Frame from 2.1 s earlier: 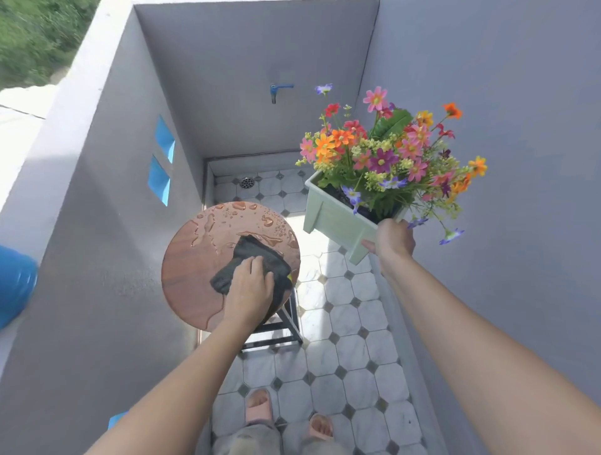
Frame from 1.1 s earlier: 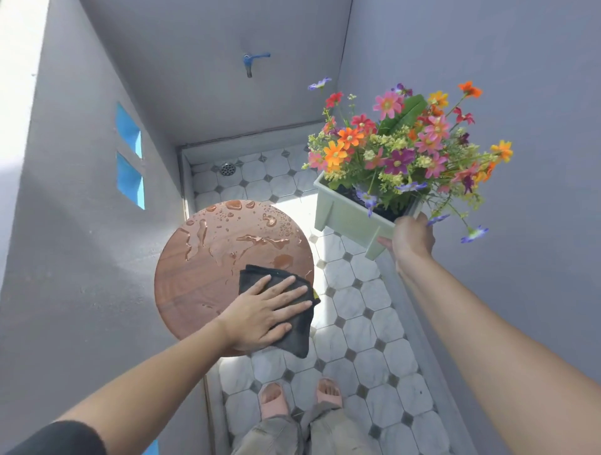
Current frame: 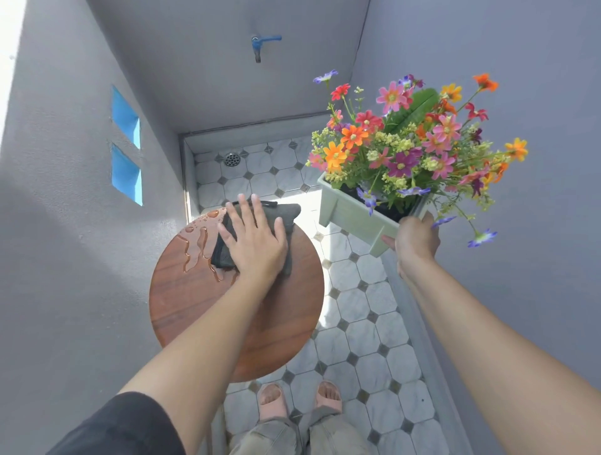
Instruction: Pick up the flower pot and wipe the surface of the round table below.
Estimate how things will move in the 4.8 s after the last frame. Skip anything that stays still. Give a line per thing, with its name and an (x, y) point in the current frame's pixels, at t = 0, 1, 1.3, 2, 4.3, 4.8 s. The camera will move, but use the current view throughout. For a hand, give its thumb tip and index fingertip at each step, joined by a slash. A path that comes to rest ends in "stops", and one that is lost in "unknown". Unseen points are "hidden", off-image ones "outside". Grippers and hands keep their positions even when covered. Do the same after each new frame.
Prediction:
pale green planter with colorful flowers: (381, 184) (357, 192) (356, 198) (364, 203) (384, 198) (382, 195)
dark gray and yellow cloth: (255, 235) (184, 284) (183, 326) (233, 365) (178, 329) (225, 257)
left hand: (277, 220)/(261, 198) (212, 268)/(176, 255) (209, 304)/(169, 295) (265, 350)/(233, 339) (202, 316)/(192, 292) (263, 248)/(258, 224)
right hand: (408, 229)/(420, 220) (386, 240)/(397, 229) (388, 250)/(399, 236) (400, 255)/(407, 240) (417, 250)/(423, 234) (403, 239)/(417, 231)

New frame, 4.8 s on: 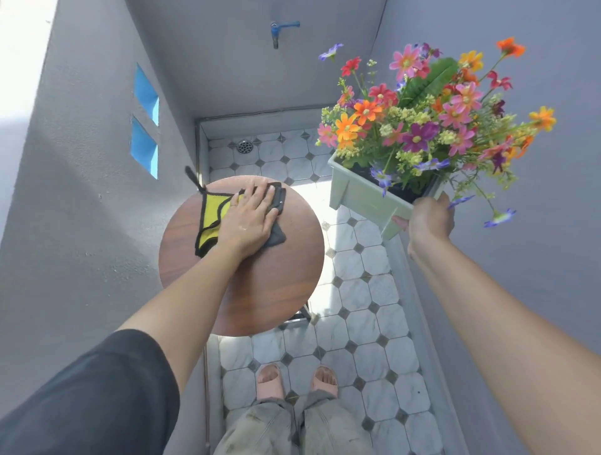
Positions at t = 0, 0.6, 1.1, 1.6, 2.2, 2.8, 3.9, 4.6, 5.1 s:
pale green planter with colorful flowers: (394, 164) (392, 169) (390, 160) (385, 160) (393, 160) (396, 158) (390, 156) (390, 147) (317, 153)
dark gray and yellow cloth: (239, 219) (189, 263) (284, 267) (280, 268) (189, 228) (222, 297) (201, 211) (257, 363) (217, 328)
left hand: (276, 212)/(273, 191) (214, 247)/(207, 229) (327, 264)/(325, 236) (318, 271)/(304, 238) (215, 207)/(205, 192) (242, 274)/(235, 255) (229, 196)/(222, 182) (282, 399)/(296, 381) unknown
right hand: (413, 206)/(428, 202) (413, 211)/(424, 205) (412, 206)/(419, 198) (408, 201)/(422, 198) (417, 207)/(427, 199) (425, 206)/(433, 195) (413, 197)/(423, 192) (425, 193)/(429, 183) (358, 191)/(369, 178)

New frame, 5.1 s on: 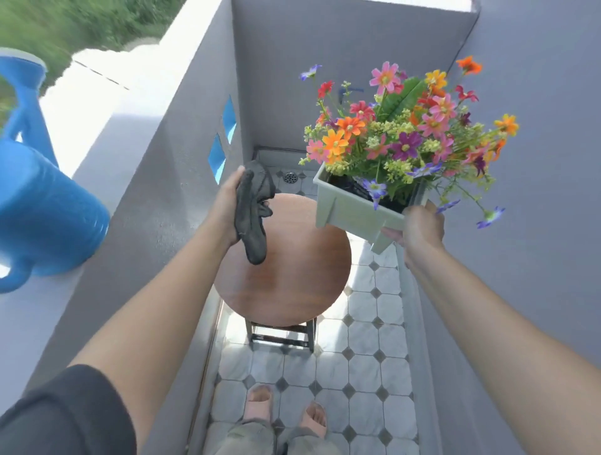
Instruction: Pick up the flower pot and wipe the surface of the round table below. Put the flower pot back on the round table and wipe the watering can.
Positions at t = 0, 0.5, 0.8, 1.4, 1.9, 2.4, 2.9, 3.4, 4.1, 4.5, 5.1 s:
pale green planter with colorful flowers: (378, 174) (299, 208) (290, 233) (298, 235) (307, 223) stops
dark gray and yellow cloth: (260, 299) (237, 257) (234, 279) (246, 281) (184, 353) outside outside outside outside outside outside
blue watering can: (39, 214) (39, 214) (39, 214) (39, 214) (39, 214) (39, 214) (39, 214) (39, 214) (39, 214) (71, 201) (5, 179)
right hand: (404, 213)/(413, 207) (336, 239)/(342, 229) (333, 252)/(340, 238) (344, 243)/(347, 229) (279, 324)/(276, 314) (3, 161)/(40, 149) outside outside/(3, 99) (30, 138)/(47, 124) (45, 162)/(55, 126) outside/(29, 82)

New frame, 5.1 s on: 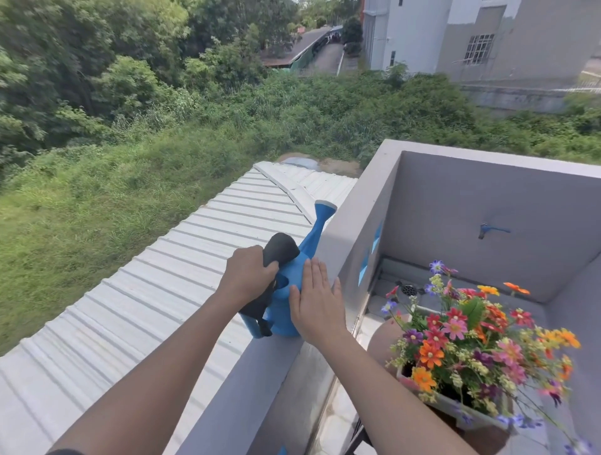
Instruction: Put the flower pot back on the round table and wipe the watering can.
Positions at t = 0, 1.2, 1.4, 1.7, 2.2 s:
dark gray and yellow cloth: (269, 272) outside outside outside outside
blue watering can: (286, 293) outside outside outside outside
left hand: (280, 250)/(267, 256) outside outside outside outside
right hand: (304, 279)/(317, 250) outside outside outside outside

